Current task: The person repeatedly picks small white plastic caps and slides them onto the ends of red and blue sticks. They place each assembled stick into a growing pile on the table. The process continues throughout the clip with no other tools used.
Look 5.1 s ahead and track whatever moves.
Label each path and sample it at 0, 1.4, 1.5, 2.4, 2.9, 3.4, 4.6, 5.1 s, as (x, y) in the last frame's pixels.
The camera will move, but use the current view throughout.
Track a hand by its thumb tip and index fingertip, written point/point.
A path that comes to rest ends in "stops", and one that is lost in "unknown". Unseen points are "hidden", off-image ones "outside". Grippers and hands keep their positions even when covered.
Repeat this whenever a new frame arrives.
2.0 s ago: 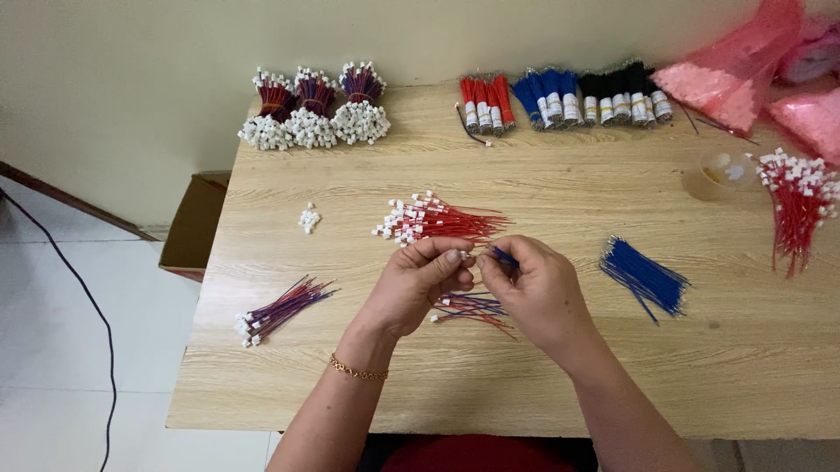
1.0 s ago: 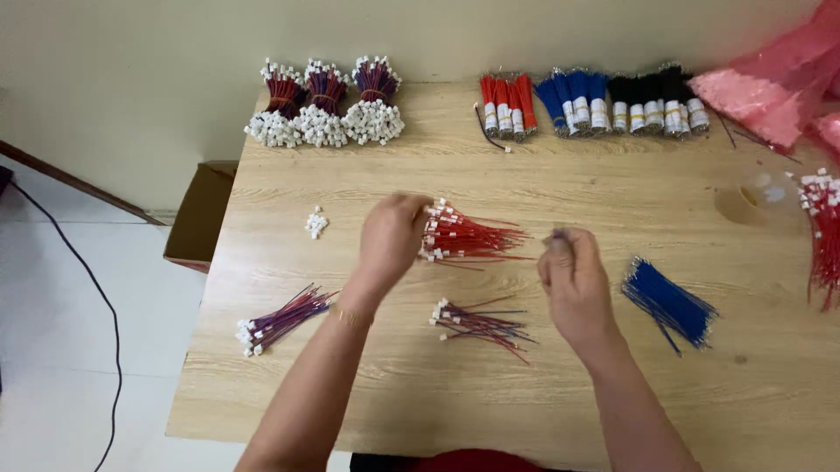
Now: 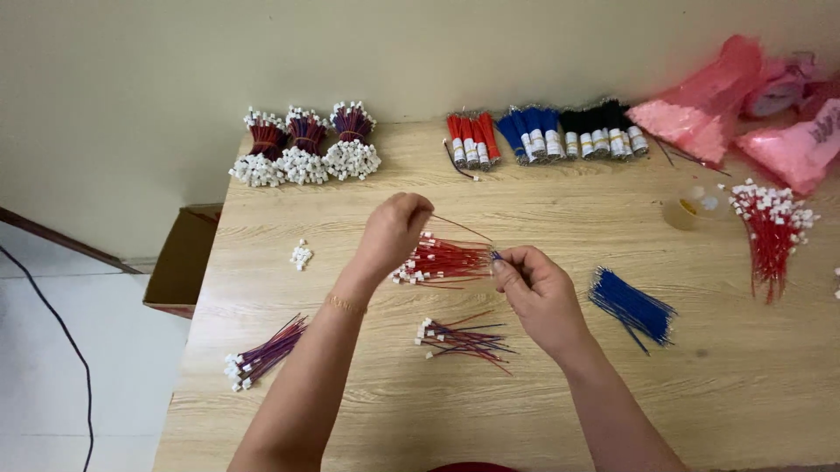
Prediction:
small bunch of blue wires: (499, 260) (505, 299) (504, 298) (484, 291) (470, 287) (463, 296) (498, 265) (492, 285)
red wire with white cap: (458, 224) (472, 285) (471, 284) (465, 283) (450, 285) (450, 291) (468, 316) (468, 316)
left hand: (428, 214)/(432, 209) (454, 284)/(467, 278) (454, 284)/(466, 277) (453, 284)/(461, 279) (435, 284)/(444, 279) (440, 293)/(447, 292) (412, 228)/(412, 222) (388, 240)/(395, 227)
right hand: (498, 263)/(496, 264) (484, 299)/(486, 298) (483, 298)/(486, 299) (468, 289)/(472, 288) (452, 292)/(454, 286) (451, 300)/(455, 298) (479, 266)/(476, 268) (476, 285)/(470, 286)

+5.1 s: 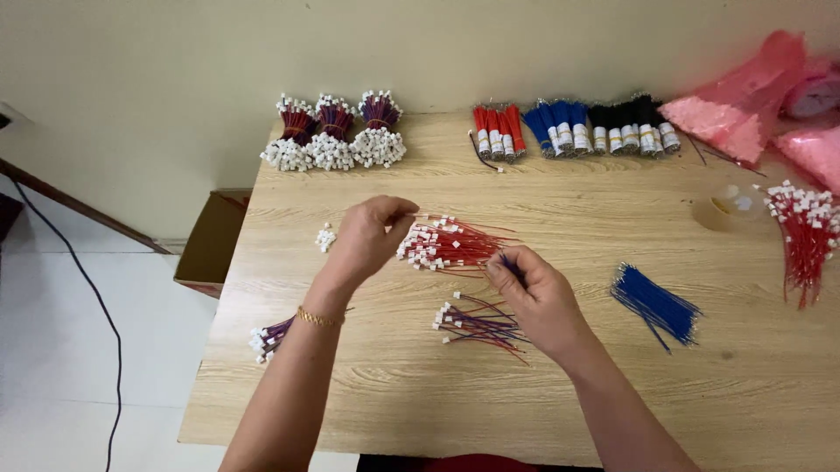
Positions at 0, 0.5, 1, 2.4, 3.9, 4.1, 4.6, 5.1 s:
small bunch of blue wires: (512, 267) (509, 282) (508, 284) (510, 251) (514, 289) (522, 294) (505, 292) (502, 293)
red wire with white cap: (449, 220) (471, 272) (473, 281) (484, 297) hidden hidden hidden hidden
red wire with white cap: hidden hidden hidden (454, 222) (480, 279) (477, 279) (475, 283) (476, 287)
left hand: (411, 221)/(418, 209) (459, 275)/(464, 260) (462, 284)/(465, 265) (426, 220)/(427, 208) (469, 283)/(472, 275) (464, 283)/(470, 272) (460, 283)/(463, 268) (467, 291)/(471, 277)
right hand: (495, 266)/(489, 268) (487, 281)/(490, 282) (487, 286)/(491, 282) (508, 254)/(505, 260) (491, 289)/(487, 286) (493, 290)/(498, 285) (481, 292)/(486, 289) (485, 293)/(488, 291)

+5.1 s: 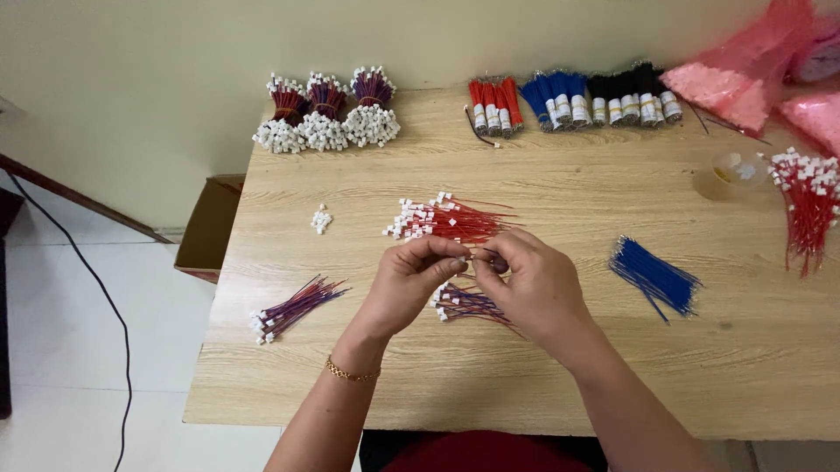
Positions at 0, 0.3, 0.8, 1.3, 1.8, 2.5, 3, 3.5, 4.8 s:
small bunch of blue wires: (496, 264) (493, 267) (481, 273) (518, 225) (517, 222) (500, 248) (502, 255) (502, 257) hidden
red wire with white cap: hidden hidden hidden hidden (478, 200) (469, 241) (469, 245) (470, 248) (469, 290)
left hand: (461, 263)/(465, 249) (459, 268)/(462, 255) (461, 277)/(462, 265) (450, 199)/(451, 192) (451, 196)/(447, 191) (456, 243)/(460, 233) (456, 247)/(460, 236) (459, 250)/(462, 237) (434, 292)/(436, 283)
right hand: (478, 264)/(481, 261) (473, 267)/(478, 266) (465, 273)/(470, 273) (518, 231)/(515, 230) (516, 221)/(511, 220) (482, 241)/(483, 240) (484, 248)/(482, 252) (479, 249)/(483, 252) (636, 255)/(651, 246)

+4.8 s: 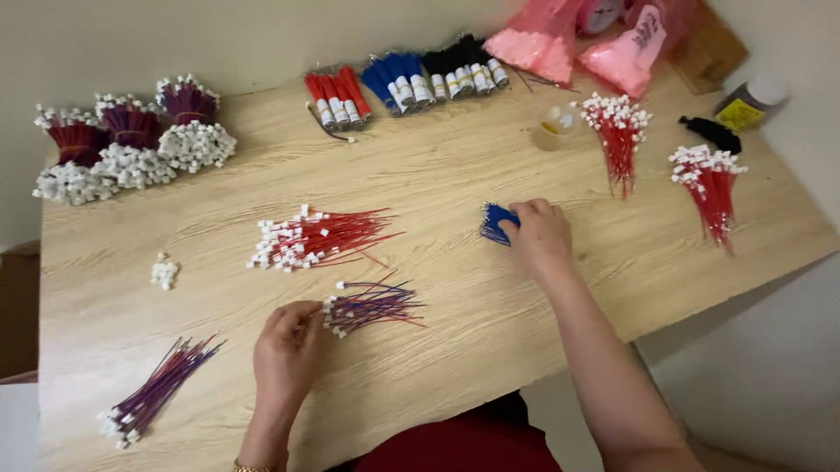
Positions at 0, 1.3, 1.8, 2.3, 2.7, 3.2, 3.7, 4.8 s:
bunch of blue wires: (504, 220) (538, 183) (595, 157) (490, 220) (410, 268) (413, 246) (403, 243) (360, 281)
red wire with white cap: hidden hidden hidden hidden hidden (351, 225) (339, 224) (338, 284)
left hand: (320, 318)/(320, 308) (519, 300)/(523, 243) (542, 285)/(526, 227) (421, 236)/(416, 198) (294, 268)/(294, 258) (338, 233)/(320, 234) (314, 229)/(317, 218) (320, 286)/(328, 272)
right hand: (502, 219)/(513, 207) (543, 187)/(535, 189) (591, 152)/(581, 159) (426, 267)/(429, 267) (407, 274)/(406, 275) (407, 251)/(402, 258) (385, 254)/(385, 251) (343, 293)/(354, 292)

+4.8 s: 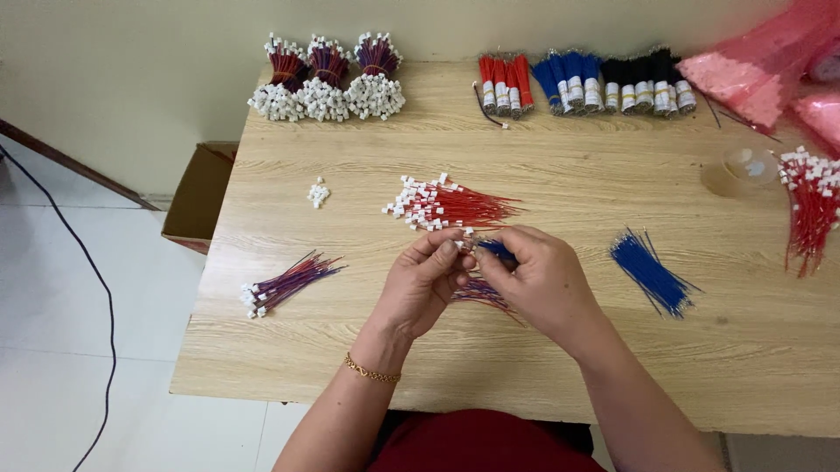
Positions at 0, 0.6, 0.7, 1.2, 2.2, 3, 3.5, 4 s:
bunch of blue wires: (496, 249) (488, 258) (495, 239) (480, 247) (467, 254) (481, 252) (487, 250) (478, 255)
red wire with white cap: (467, 246) (471, 254) (480, 265) hidden hidden hidden hidden hidden
red wire with white cap: hidden hidden hidden (441, 236) (451, 257) stops
left hand: (452, 243)/(462, 234) (462, 254)/(465, 247) (456, 262)/(457, 253) (411, 245)/(411, 234) (445, 264)/(443, 252) (451, 255)/(451, 253) (446, 257)/(450, 245) (443, 258)/(451, 245)
right hand: (478, 254)/(487, 257) (478, 260)/(484, 257) (487, 250)/(485, 260) (472, 258)/(487, 258) (458, 257)/(455, 261) (463, 255)/(462, 253) (464, 257)/(474, 253) (463, 263)/(469, 258)

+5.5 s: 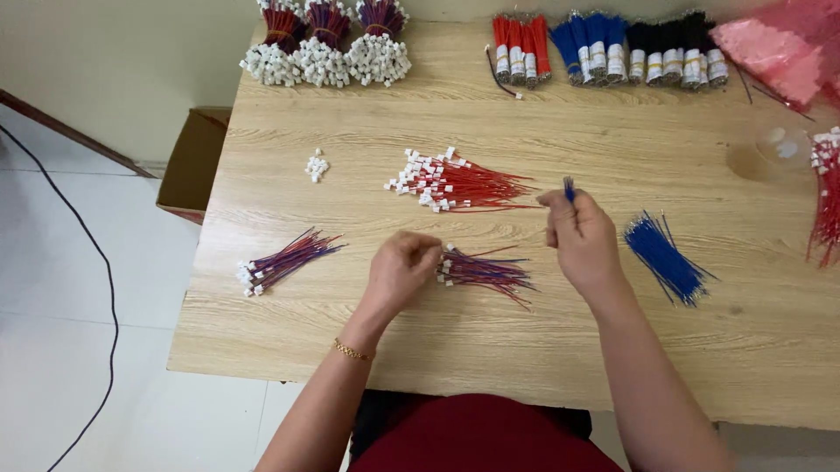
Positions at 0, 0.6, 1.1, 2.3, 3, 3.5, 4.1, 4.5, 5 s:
bunch of blue wires: (570, 194) (511, 216) (493, 238) (499, 238) (523, 217) (542, 197) (525, 219) (507, 234) (506, 237)
red wire with white cap: hidden (467, 218) (464, 240) (471, 241) (478, 249) hidden hidden hidden hidden
red wire with white cap: hidden hidden hidden hidden hidden (489, 204) (491, 205) (482, 232) (482, 235)
left hand: (443, 254)/(441, 245) (443, 213)/(440, 210) (458, 242)/(457, 228) (457, 243)/(461, 231) (454, 246)/(457, 236) (461, 208)/(463, 200) (462, 204)/(464, 203) (481, 238)/(476, 227) (476, 237)/(474, 227)
right hand: (554, 195)/(541, 206) (500, 215)/(498, 218) (479, 238)/(476, 240) (482, 247)/(487, 241) (507, 220)/(503, 231) (540, 199)/(533, 210) (508, 214)/(505, 217) (489, 232)/(485, 233) (490, 242)/(488, 243)

